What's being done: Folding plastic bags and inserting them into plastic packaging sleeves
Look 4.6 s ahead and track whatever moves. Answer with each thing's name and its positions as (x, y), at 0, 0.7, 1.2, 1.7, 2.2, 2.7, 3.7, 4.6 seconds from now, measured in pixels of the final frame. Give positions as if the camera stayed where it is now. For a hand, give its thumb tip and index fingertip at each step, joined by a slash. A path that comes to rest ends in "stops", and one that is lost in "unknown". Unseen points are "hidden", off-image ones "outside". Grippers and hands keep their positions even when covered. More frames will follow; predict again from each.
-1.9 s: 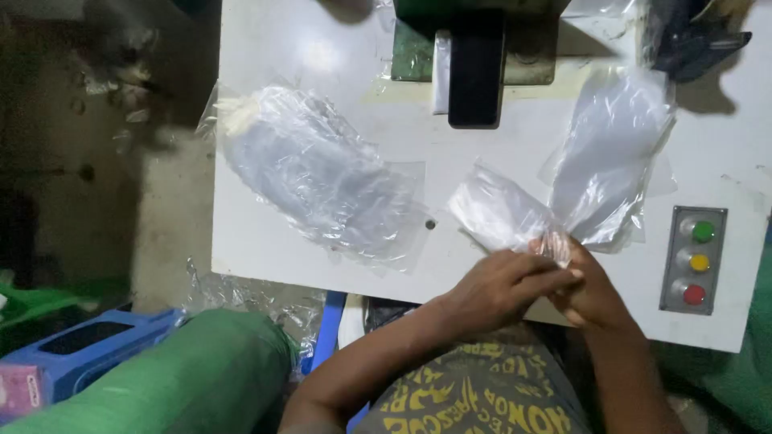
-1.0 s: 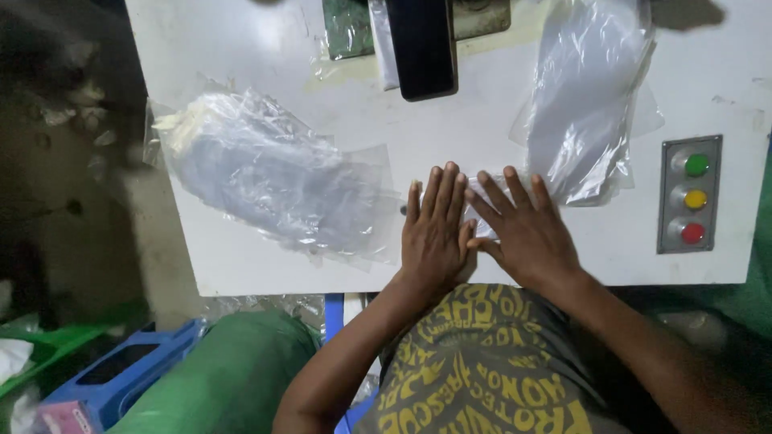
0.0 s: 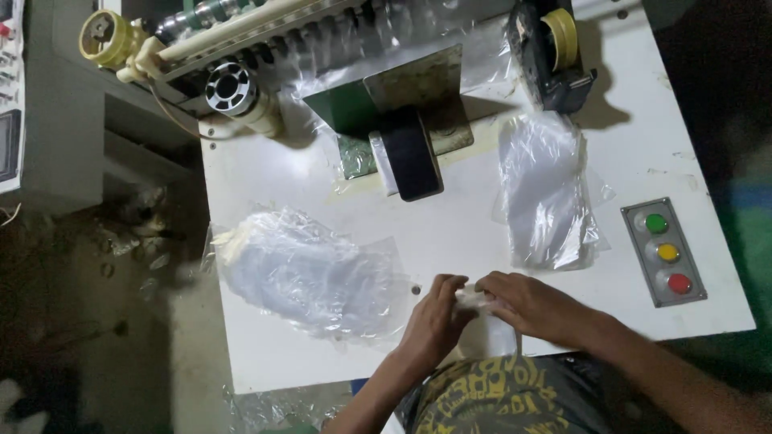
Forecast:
folded plastic bags in clear sleeve: (485, 321) (439, 236) (467, 255) (493, 259) (599, 221) stops
stack of clear plastic bags: (546, 193) (546, 193) (546, 193) (546, 193) (539, 192) (538, 186) (486, 368) (484, 288)
left hand: (475, 312)/(466, 280) (418, 262)/(446, 242) (453, 283)/(466, 268) (489, 292)/(506, 281) (499, 207)/(483, 196) (539, 203)/(479, 186) (466, 383)/(486, 375) (435, 296)/(429, 269)
right hand: (486, 312)/(482, 301) (595, 54)/(608, 45) (578, 82)/(576, 96) (520, 302)/(525, 296) (548, 187)/(585, 161) (535, 176)/(541, 159) (501, 386)/(472, 363) (480, 316)/(478, 272)

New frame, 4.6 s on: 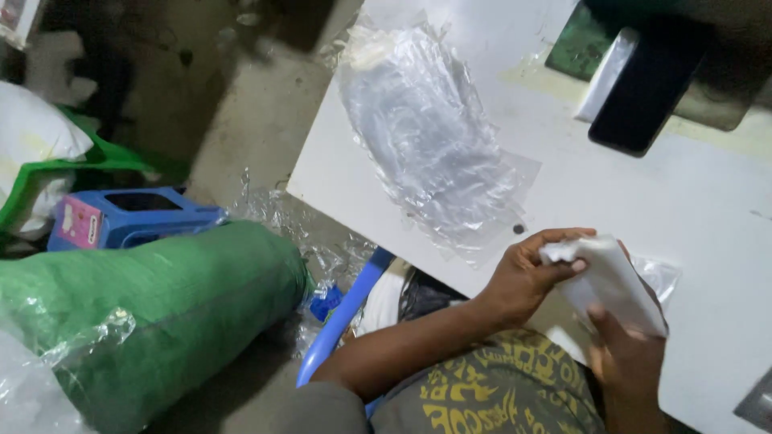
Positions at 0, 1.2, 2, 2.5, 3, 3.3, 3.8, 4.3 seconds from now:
stack of clear plastic bags: (607, 285) (659, 264) (600, 252) (622, 274) (623, 268) (611, 273) (584, 323) (693, 241)
clear plastic packaging sleeve: hidden (582, 214) (607, 258) (626, 276) (621, 268) (613, 268) (584, 320) (691, 240)
left hand: (574, 261)/(583, 231) (562, 239)/(598, 222) (635, 339)/(682, 346) (611, 299)/(626, 235) (601, 272)/(621, 227) (582, 276)/(603, 223) (587, 298)/(592, 286) (674, 225)/(697, 225)
right hand: (591, 308)/(614, 266) (640, 275)/(624, 258) (627, 294)/(616, 289) (671, 280)/(665, 259) (605, 280)/(638, 242) (629, 282)/(645, 255) (609, 305)/(601, 295) (741, 228)/(757, 204)

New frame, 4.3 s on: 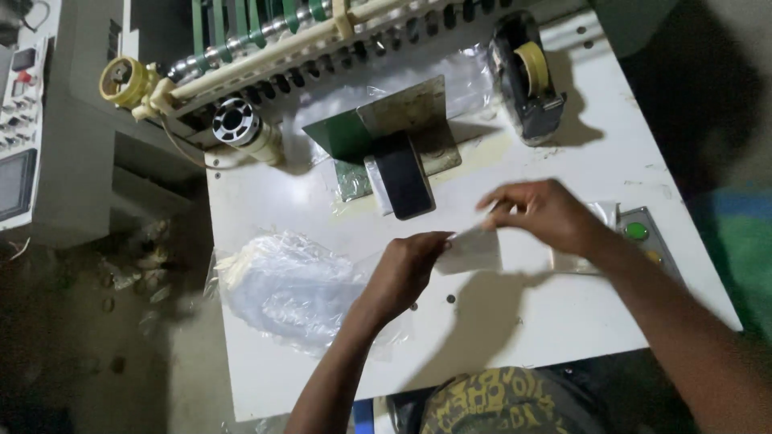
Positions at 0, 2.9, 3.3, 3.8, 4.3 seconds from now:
left hand: (447, 252)/(459, 242) (587, 382)/(591, 318) (491, 386)/(505, 308) (296, 179)/(298, 182) (289, 145)/(310, 149)
right hand: (489, 223)/(484, 206) outside (649, 199)/(639, 185) (506, 118)/(499, 121) (488, 66)/(471, 88)

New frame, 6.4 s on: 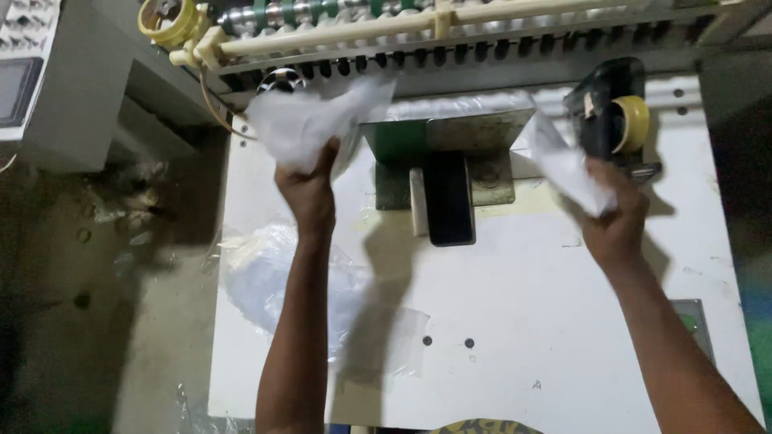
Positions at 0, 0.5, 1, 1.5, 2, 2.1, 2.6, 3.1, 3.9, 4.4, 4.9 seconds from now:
stack of clear plastic bags: (316, 118) (477, 361) (483, 347) (491, 424) outside outside (461, 366) (493, 365) (505, 364) (510, 429) outside
stack of clear plastic bags: (564, 163) (564, 260) stops
clear plastic packaging sleeve: hidden hidden hidden hidden hidden hidden hidden (360, 348) (389, 348) (463, 391) (484, 392)
left hand: (335, 140)/(314, 128) (458, 341)/(434, 327) (469, 353)/(460, 345) outside outside/(439, 408) outside/(468, 413) (438, 364)/(438, 323) (333, 345)/(324, 349) (374, 354)/(380, 347) (466, 412)/(476, 402) (459, 432)/(446, 417)
right hand: (562, 195)/(587, 171) (543, 374)/(553, 273) (492, 330)/(494, 324) outside (530, 413)/(477, 416) (525, 391)/(479, 416) (489, 371)/(488, 361) (502, 368)/(500, 343) (509, 369)/(497, 329) (529, 419)/(509, 395) outside

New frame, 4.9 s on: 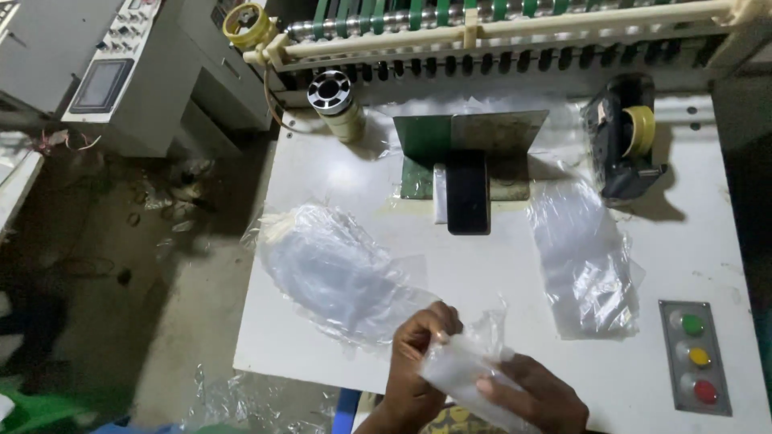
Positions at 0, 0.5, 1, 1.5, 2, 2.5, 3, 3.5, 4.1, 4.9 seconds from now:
stack of clear plastic bags: (473, 376) (496, 333) (626, 300) (537, 292) (527, 308) (515, 311) (510, 293) (527, 306) (474, 306) (463, 269)
clear plastic packaging sleeve: (482, 332) (487, 318) (469, 275) (479, 295) (481, 289) hidden hidden hidden hidden hidden
clear plastic packaging sleeve: hidden hidden hidden hidden hidden hidden hidden (391, 312) (413, 325) (465, 272)
left hand: (457, 361)/(448, 352) (482, 342)/(499, 318) (448, 278)/(445, 268) (444, 296)/(460, 295) (517, 350)/(520, 337) (340, 299)/(349, 292) outside (363, 306)/(363, 307) (399, 342)/(412, 344) (479, 329)/(484, 314)
right hand: (488, 419)/(482, 389) (520, 348)/(486, 318) (619, 312)/(637, 299) (533, 313)/(533, 308) (517, 302)/(509, 298) (523, 351)/(515, 305) (511, 306)/(515, 288) (523, 308)/(535, 296) (479, 336)/(478, 327) (492, 322)/(489, 310)

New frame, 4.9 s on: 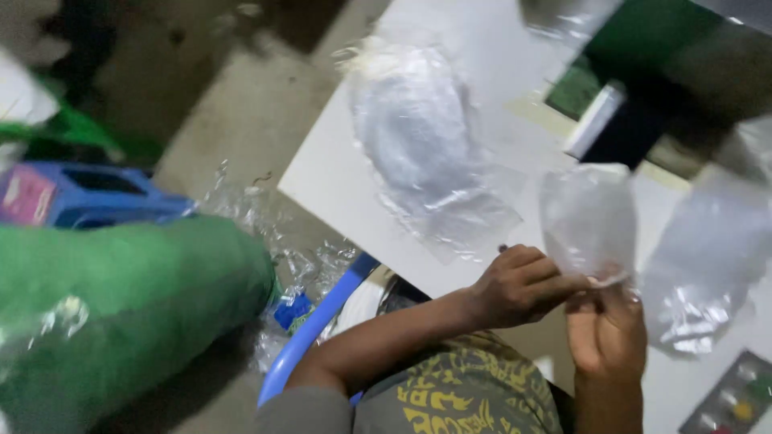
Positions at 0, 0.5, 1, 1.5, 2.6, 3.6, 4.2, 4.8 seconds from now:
stack of clear plastic bags: (589, 224) (569, 268) (580, 282) (571, 292) (554, 338) (625, 277) (620, 346) (612, 327)
stack of clear plastic bags: (706, 259) (706, 259) (706, 259) (706, 259) (706, 259) (706, 259) (706, 259) (692, 268)
clear plastic packaging sleeve: (589, 229) (574, 270) (585, 282) (573, 289) (554, 338) (625, 277) (620, 346) (612, 327)
left hand: (575, 296)/(596, 287) (580, 291)/(591, 248) (571, 280)/(597, 246) (560, 288)/(570, 239) (560, 317)/(562, 312) (601, 294)/(627, 291) (624, 329)/(641, 329) (701, 244)/(652, 223)
right hand: (586, 293)/(583, 277) (596, 280)/(591, 263) (545, 297)/(582, 259) (586, 294)/(611, 272) (571, 324)/(568, 324) outside (618, 338)/(652, 343) (744, 257)/(755, 254)

